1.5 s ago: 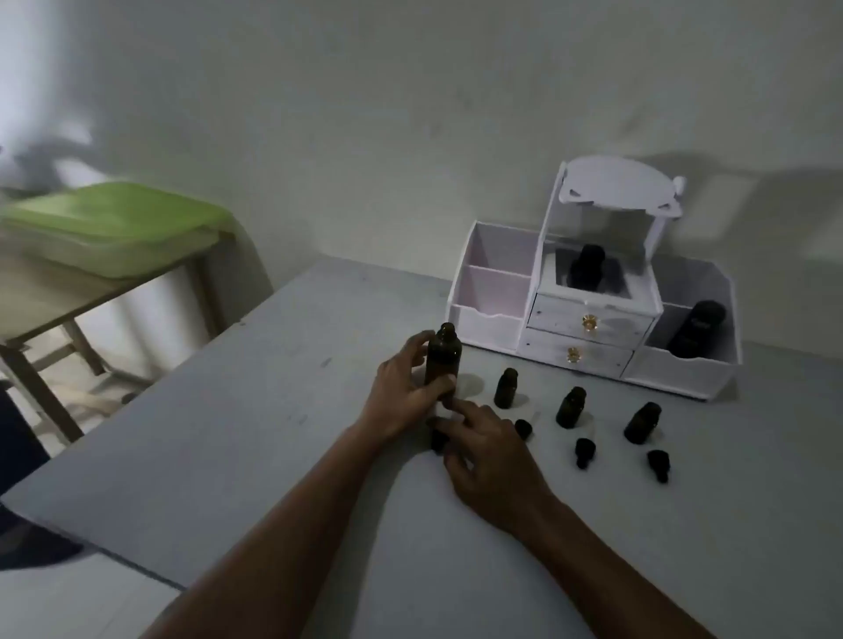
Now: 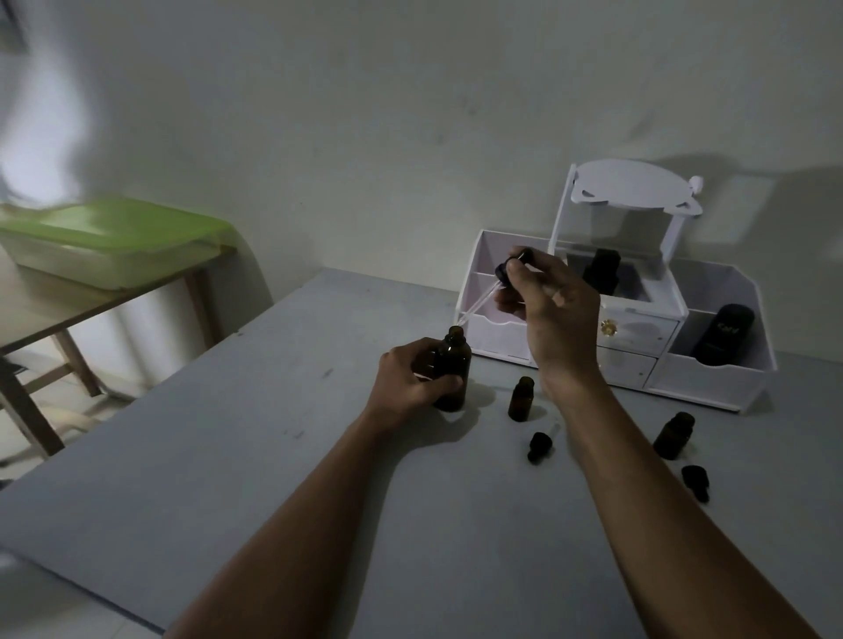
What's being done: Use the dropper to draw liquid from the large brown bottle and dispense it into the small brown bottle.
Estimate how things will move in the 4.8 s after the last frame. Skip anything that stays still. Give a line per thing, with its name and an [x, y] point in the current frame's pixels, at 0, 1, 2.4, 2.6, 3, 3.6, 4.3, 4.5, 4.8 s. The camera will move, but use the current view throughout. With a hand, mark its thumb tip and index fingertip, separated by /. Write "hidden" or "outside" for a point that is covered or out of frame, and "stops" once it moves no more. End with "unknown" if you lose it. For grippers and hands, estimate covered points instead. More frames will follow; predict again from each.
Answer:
large glass dropper with black cap: [507, 273] [456, 327] [575, 251] [591, 285] [579, 304] [558, 321] [565, 307] [606, 280] [568, 259]
left hand: [454, 379]/[454, 354] [457, 374]/[454, 355] [459, 335]/[428, 299] [540, 377]/[527, 353] [543, 404]/[513, 364] [531, 403]/[523, 378] [534, 405]/[521, 378] [532, 402]/[515, 373] [444, 327]/[438, 317]
right hand: [513, 263]/[511, 250] [454, 316]/[451, 305] [591, 221]/[588, 215] [603, 258]/[598, 255] [582, 279]/[583, 280] [561, 298]/[557, 298] [569, 286]/[566, 284] [613, 247]/[617, 248] [581, 235]/[582, 231]

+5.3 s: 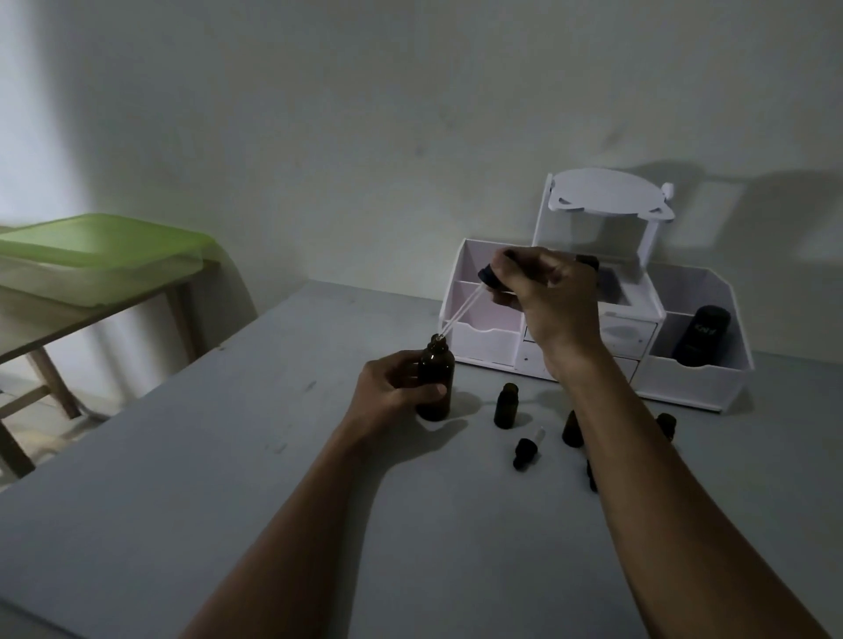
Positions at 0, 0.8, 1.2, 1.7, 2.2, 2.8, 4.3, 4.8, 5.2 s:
large glass dropper with black cap: [490, 277] [439, 340] [438, 343] [437, 343] [512, 243] [559, 302] [535, 317] [537, 268] [488, 281]
left hand: [441, 394]/[439, 361] [439, 391]/[439, 360] [442, 387]/[439, 357] [442, 386]/[436, 358] [430, 349]/[409, 320] [530, 411]/[499, 365] [518, 406]/[495, 363] [461, 340]/[458, 337] [443, 374]/[436, 339]
right hand: [497, 257]/[499, 253] [435, 322]/[435, 316] [434, 320]/[434, 319] [433, 320]/[433, 315] [520, 220]/[520, 214] [559, 282]/[561, 279] [534, 295]/[534, 296] [544, 245]/[543, 241] [492, 262]/[494, 255]

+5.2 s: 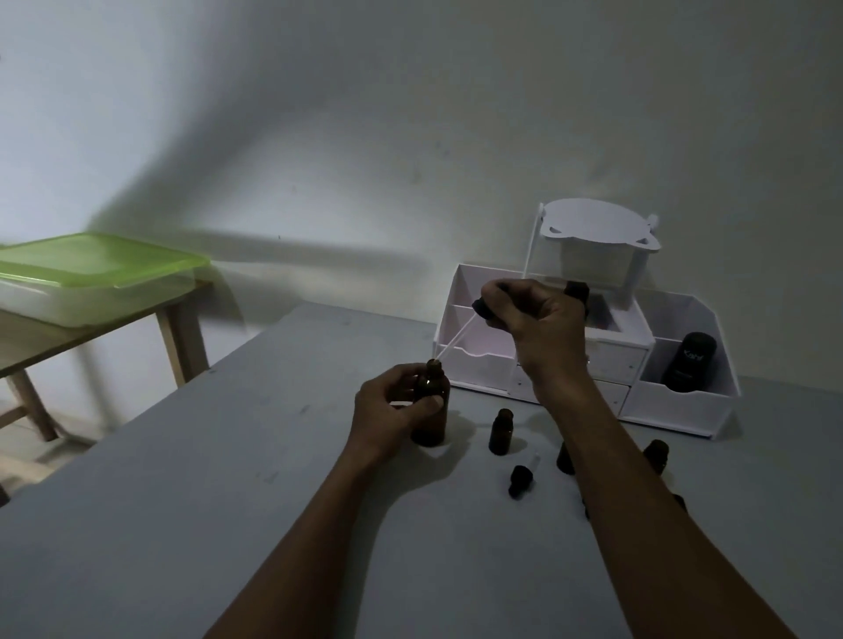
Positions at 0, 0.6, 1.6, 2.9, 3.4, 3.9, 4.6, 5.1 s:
large glass dropper with black cap: [483, 308] [436, 362] [513, 277] [531, 342] [526, 349] [528, 349] [503, 288] [489, 300]
left hand: [439, 399]/[432, 364] [433, 401]/[429, 371] [440, 368]/[410, 328] [500, 437]/[495, 407] [499, 437]/[495, 409] [498, 437]/[494, 408] [502, 426]/[485, 397] [440, 398]/[415, 355]
right hand: [488, 290]/[489, 282] [431, 342]/[430, 337] [521, 253]/[520, 244] [529, 322]/[529, 317] [522, 328]/[523, 326] [524, 328]/[524, 328] [513, 276]/[524, 261] [500, 285]/[509, 271]

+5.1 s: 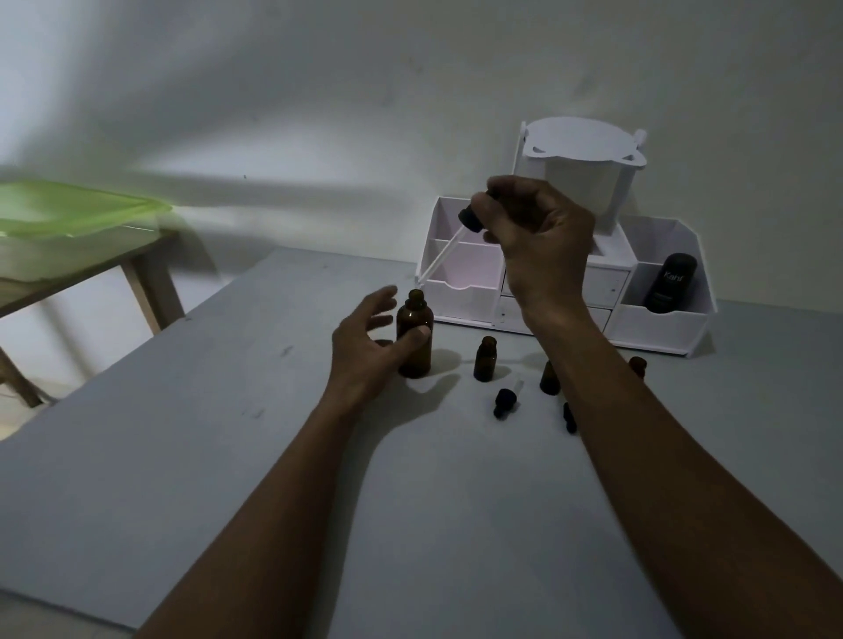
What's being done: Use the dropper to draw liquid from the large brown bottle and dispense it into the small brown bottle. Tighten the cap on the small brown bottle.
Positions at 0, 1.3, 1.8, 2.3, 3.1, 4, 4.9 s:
large glass dropper with black cap: [470, 219] [416, 296] stops
small black dropper cap: [504, 402] [504, 402] [504, 402] [519, 341] [494, 334] stops
left hand: [424, 329]/[397, 288] [431, 334]/[414, 308] [445, 304]/[441, 312] [485, 365]/[471, 326] [488, 364]/[485, 344] stops
right hand: [481, 201]/[490, 187] [417, 278]/[414, 257] [503, 376]/[477, 355] [518, 356]/[508, 337] [485, 341]/[489, 327] [483, 335]/[480, 308] [489, 341]/[483, 319]

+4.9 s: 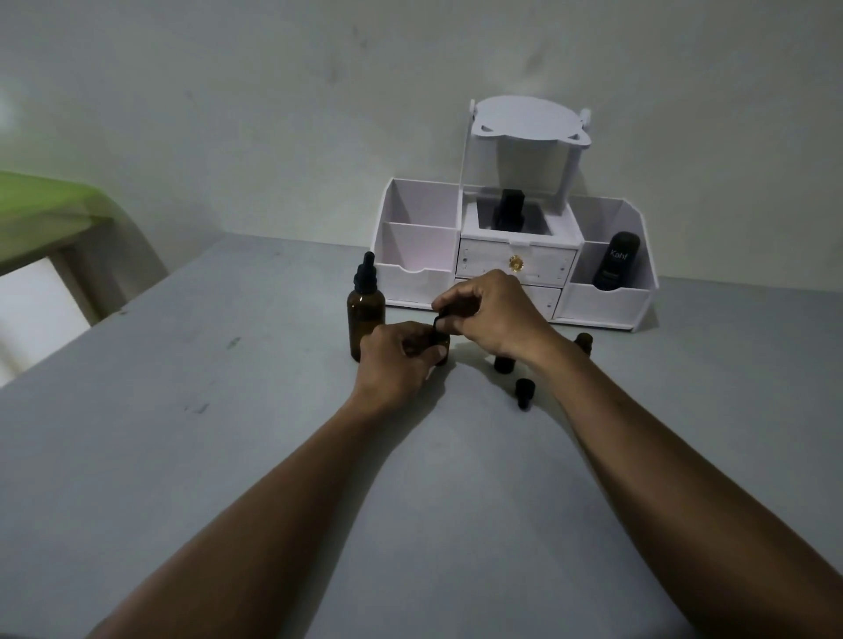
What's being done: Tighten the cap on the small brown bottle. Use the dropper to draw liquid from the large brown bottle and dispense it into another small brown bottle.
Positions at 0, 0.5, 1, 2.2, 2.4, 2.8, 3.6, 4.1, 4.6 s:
large glass dropper with black cap: [366, 277] [366, 277] [366, 277] [367, 280] [367, 249] [493, 175] [544, 245] [536, 261] [544, 245]
left hand: [441, 346]/[436, 326] [440, 347]/[435, 326] [365, 288]/[362, 292] [376, 317]/[364, 294] [375, 320]/[363, 293] [375, 277]/[366, 267] [514, 356]/[492, 322] [508, 355]/[505, 331] [513, 357]/[498, 322]
right hand: [441, 324]/[434, 303] [436, 324]/[436, 305] [432, 297]/[435, 270] [364, 257]/[364, 255] [365, 227]/[364, 228] [501, 147]/[498, 139] [539, 224]/[537, 219] [530, 242]/[533, 237] [537, 225]/[540, 220]

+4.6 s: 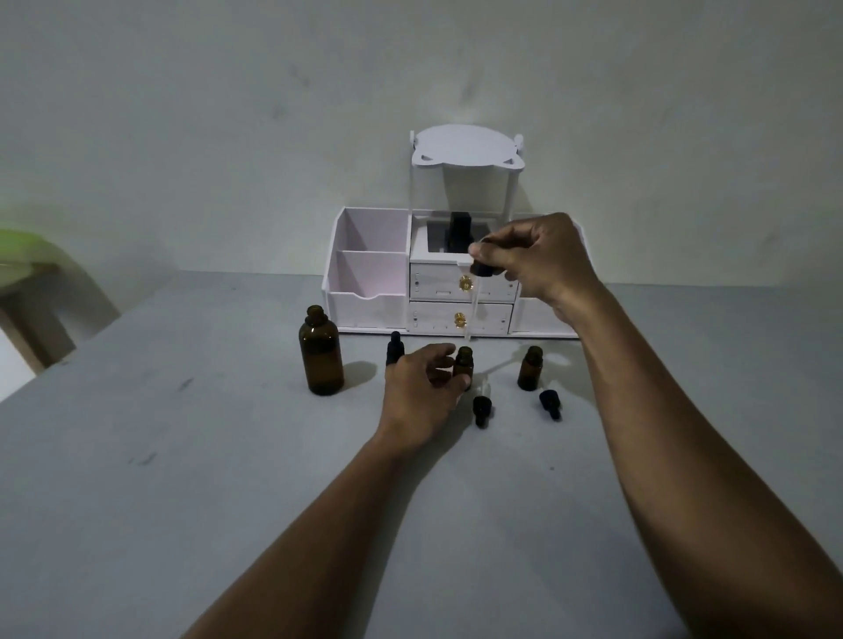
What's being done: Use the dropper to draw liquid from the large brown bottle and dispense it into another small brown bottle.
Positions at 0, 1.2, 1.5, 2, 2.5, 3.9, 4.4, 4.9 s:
large glass dropper with black cap: [482, 266] [314, 255] [309, 310] [310, 310] [339, 199] [484, 285] [482, 284] [447, 241]
left hand: [466, 376]/[450, 342] [327, 359]/[312, 325] [326, 357]/[314, 325] [327, 360]/[312, 326] [310, 347]/[283, 300] [470, 368]/[465, 351] [469, 371]/[462, 350] [356, 306]/[356, 302]
right hand: [474, 247]/[477, 242] [314, 239]/[313, 229] [300, 293]/[301, 288] [301, 292]/[304, 291] [337, 173]/[343, 173] [475, 267]/[481, 264] [473, 265]/[478, 262] [445, 211]/[446, 206]

